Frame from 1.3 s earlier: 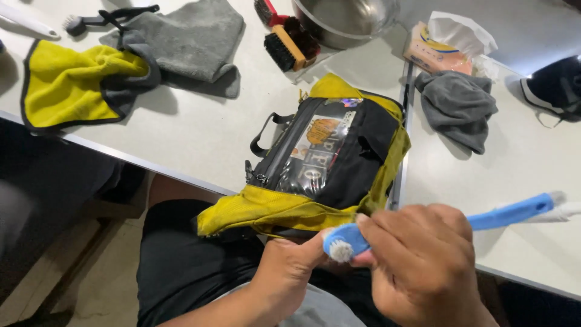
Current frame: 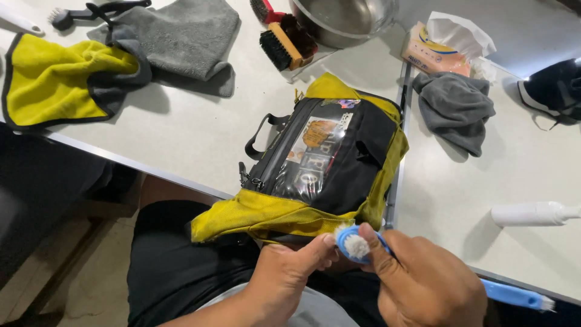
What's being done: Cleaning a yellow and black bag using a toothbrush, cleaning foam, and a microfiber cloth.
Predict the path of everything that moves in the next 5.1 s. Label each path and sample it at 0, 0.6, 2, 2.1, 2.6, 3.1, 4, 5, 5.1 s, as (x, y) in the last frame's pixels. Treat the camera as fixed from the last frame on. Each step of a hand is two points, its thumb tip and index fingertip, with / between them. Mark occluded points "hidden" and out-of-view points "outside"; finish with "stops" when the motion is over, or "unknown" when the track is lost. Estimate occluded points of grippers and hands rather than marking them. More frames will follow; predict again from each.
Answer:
yellow and black waist bag: (320, 168) (326, 167) (321, 162) (324, 164) (323, 167) (322, 164) (345, 156) (339, 160) (335, 160)
blue scrub brush with white bristles: (440, 271) (475, 280) (432, 263) (431, 282) (456, 292) (459, 280) (434, 238) (408, 226) (411, 225)
left hand: (331, 234)/(333, 250) (352, 242)/(354, 239) (343, 232)/(347, 241) (340, 235)/(340, 245) (340, 240)/(342, 248) (338, 235)/(337, 248) (316, 233)/(321, 219) (311, 211)/(318, 225) (309, 209)/(320, 211)
right hand: (390, 248)/(362, 216) (417, 251)/(397, 223) (380, 238)/(389, 254) (364, 241)/(387, 290) (402, 238)/(385, 214) (412, 267)/(387, 227) (403, 231)/(402, 230) (375, 219)/(377, 188) (382, 214)/(386, 194)

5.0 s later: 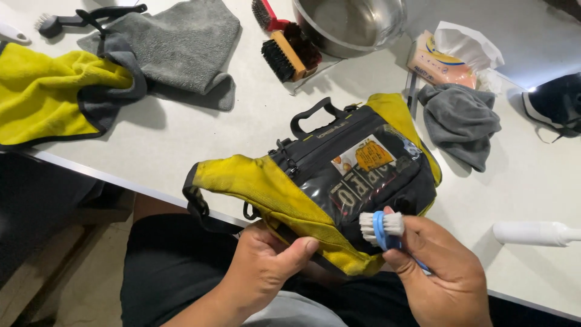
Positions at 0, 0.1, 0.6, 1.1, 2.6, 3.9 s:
yellow and black waist bag: (345, 186) (342, 187) (342, 187) (343, 190) (329, 194) (346, 196)
blue scrub brush with white bristles: (418, 261) (421, 260) (403, 247) (399, 226) (372, 185) (383, 215)
left hand: (316, 241)/(323, 253) (314, 241)/(325, 239) (304, 244)/(310, 252) (302, 242)/(292, 259) (277, 226)/(288, 228) (272, 209)/(297, 205)
right hand: (383, 250)/(385, 217) (389, 246)/(395, 225) (366, 259)/(331, 239) (357, 236)/(327, 223) (339, 205)/(294, 201) (344, 240)/(303, 239)

